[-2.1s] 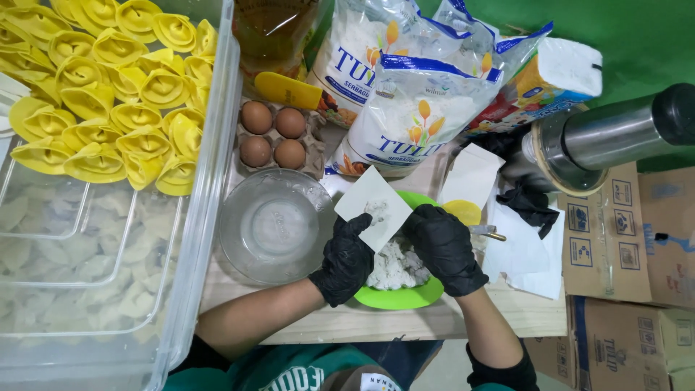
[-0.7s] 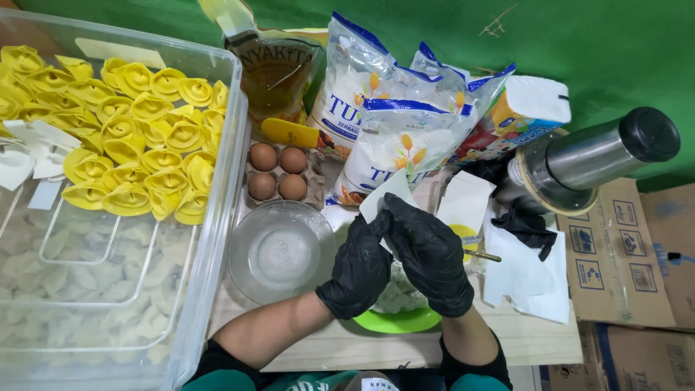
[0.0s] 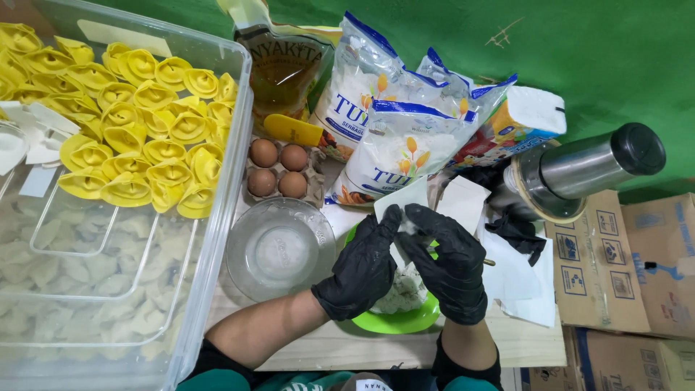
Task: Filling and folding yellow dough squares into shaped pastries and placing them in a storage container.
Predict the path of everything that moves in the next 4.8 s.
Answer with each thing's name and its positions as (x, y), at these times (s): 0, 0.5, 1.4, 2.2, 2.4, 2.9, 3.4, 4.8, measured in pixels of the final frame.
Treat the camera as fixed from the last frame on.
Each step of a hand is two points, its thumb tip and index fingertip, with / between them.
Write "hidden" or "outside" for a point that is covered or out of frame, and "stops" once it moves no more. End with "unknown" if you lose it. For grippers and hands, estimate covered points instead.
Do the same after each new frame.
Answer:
white dough square with filling: (401, 204) (405, 209) (398, 212) (395, 208) (403, 212) (403, 222) (405, 225) (417, 222)
left hand: (382, 216)/(408, 213) (385, 218)/(407, 212) (380, 212)/(393, 201) (395, 227)/(398, 212) (441, 231)/(426, 198) (427, 224)/(411, 202) (425, 225)/(419, 211) (426, 221)/(418, 206)
right hand: (398, 234)/(411, 215) (410, 230)/(409, 222) (402, 248)/(406, 219) (407, 224)/(415, 216) (425, 218)/(430, 211) (418, 216)/(429, 211) (417, 220)/(430, 215) (438, 215)/(448, 209)

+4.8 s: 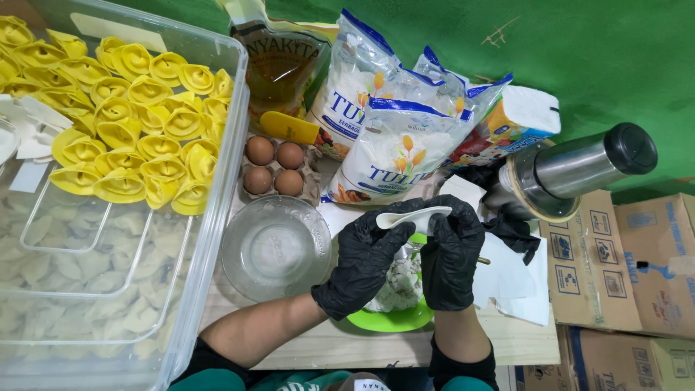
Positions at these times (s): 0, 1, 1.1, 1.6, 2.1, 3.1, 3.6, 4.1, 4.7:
white dough square with filling: (414, 219) (421, 225) (428, 240) (429, 221) (417, 216) (418, 221) (413, 214) (417, 218) (406, 224)
left hand: (423, 217)/(415, 203) (441, 245)/(427, 192) (443, 255)/(441, 220) (425, 233)/(425, 212) (416, 224)/(419, 190) (423, 228)/(416, 215) (419, 220)/(417, 210) (416, 219)/(410, 210) (423, 238)/(426, 214)
right hand: (435, 213)/(444, 207) (428, 222)/(443, 213) (425, 233)/(436, 228) (433, 229)/(443, 205) (417, 222)/(423, 208) (422, 211)/(437, 216) (427, 218)/(436, 218) (426, 229)/(444, 204) (430, 245)/(437, 230)

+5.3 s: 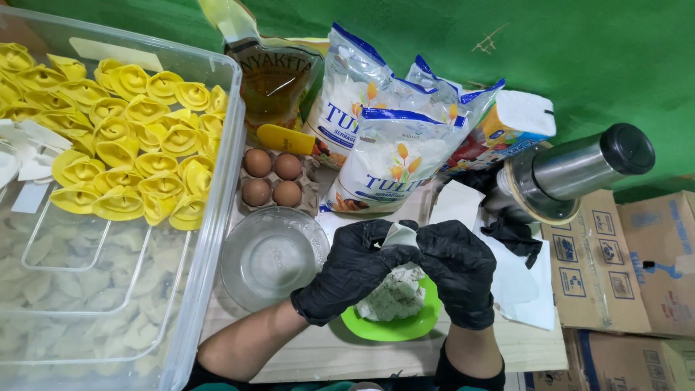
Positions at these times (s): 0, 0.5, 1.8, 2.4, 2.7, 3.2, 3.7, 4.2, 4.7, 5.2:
white dough square with filling: (400, 236) (400, 236) (409, 234) (415, 238) (421, 239) (413, 242) (416, 237) (411, 241) (401, 230) (405, 227)
left hand: (421, 245)/(412, 232) (425, 246)/(418, 238) (401, 228)/(393, 211) (405, 232)/(393, 223) (415, 239)/(404, 227) (398, 237)/(402, 229) (408, 242)/(407, 223) (398, 240)/(402, 220) (400, 227)/(401, 214) (392, 230)/(396, 211)
right hand: (412, 252)/(424, 243) (418, 253)/(423, 242) (415, 238)/(432, 215) (425, 236)/(446, 216) (438, 237)/(453, 228) (408, 239)/(434, 237) (424, 244)/(436, 233) (413, 238)/(419, 233) (404, 236)/(411, 229) (404, 231)/(414, 225)

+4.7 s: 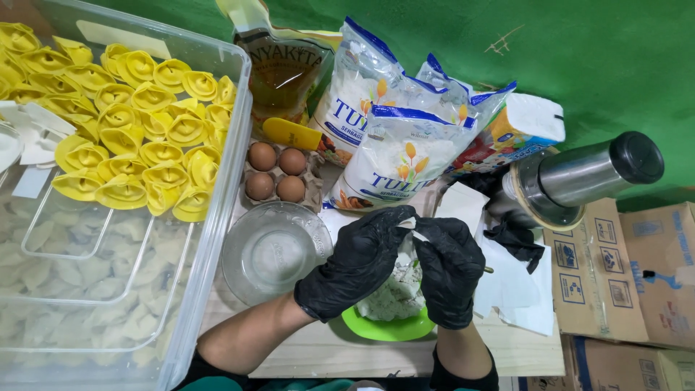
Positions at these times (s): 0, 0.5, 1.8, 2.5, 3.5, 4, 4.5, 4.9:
white dough square with filling: (410, 229) (414, 226) (415, 236) (320, 183) (373, 211) (391, 243) (385, 234) (384, 232)
left hand: (410, 226)/(412, 213) (401, 229)/(405, 210) (424, 241)/(425, 228) (328, 174)/(321, 143) (366, 191)/(360, 166) (362, 228)/(380, 211) (354, 230)/(366, 194) (346, 229)/(361, 194)
right hand: (414, 235)/(421, 228) (413, 230)/(424, 225) (418, 233)/(438, 231) (338, 266)/(338, 224) (423, 228)/(422, 230) (410, 264)/(408, 214) (369, 267)/(377, 220) (331, 283)/(334, 267)

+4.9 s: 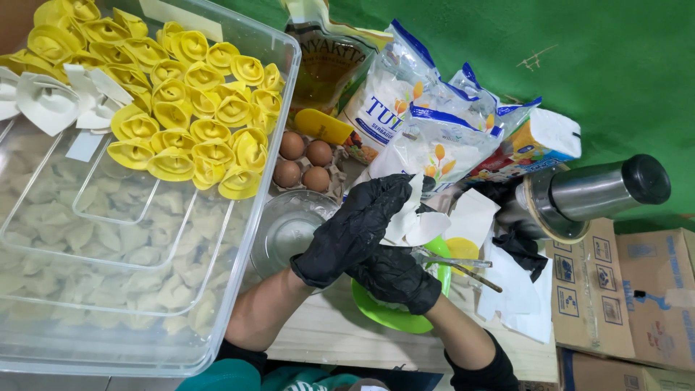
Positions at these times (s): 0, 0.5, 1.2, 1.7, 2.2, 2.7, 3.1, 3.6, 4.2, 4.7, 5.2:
white dough square with filling: (415, 219) (424, 225) (426, 239) (445, 210) (429, 210) (429, 207) (424, 201) (433, 210) (427, 219) (427, 220) (418, 235)
left hand: (379, 213)/(395, 182) (388, 215)/(398, 183) (405, 214)/(408, 184) (437, 210)/(436, 183) (431, 201)/(431, 189) (442, 204)/(441, 193) (434, 200)/(433, 190) (445, 215)/(435, 198) (439, 226)/(432, 211) (443, 230)/(424, 215) (404, 236)/(409, 212)
right hand: (350, 268)/(353, 254) (476, 219)/(469, 214) (462, 221)/(455, 191) (441, 207)/(451, 201) (429, 210)/(442, 205) (425, 209)/(437, 209) (419, 212)/(443, 189) (439, 209)/(454, 210) (436, 208)/(448, 214) (436, 209)/(446, 208) (427, 228)/(432, 223)

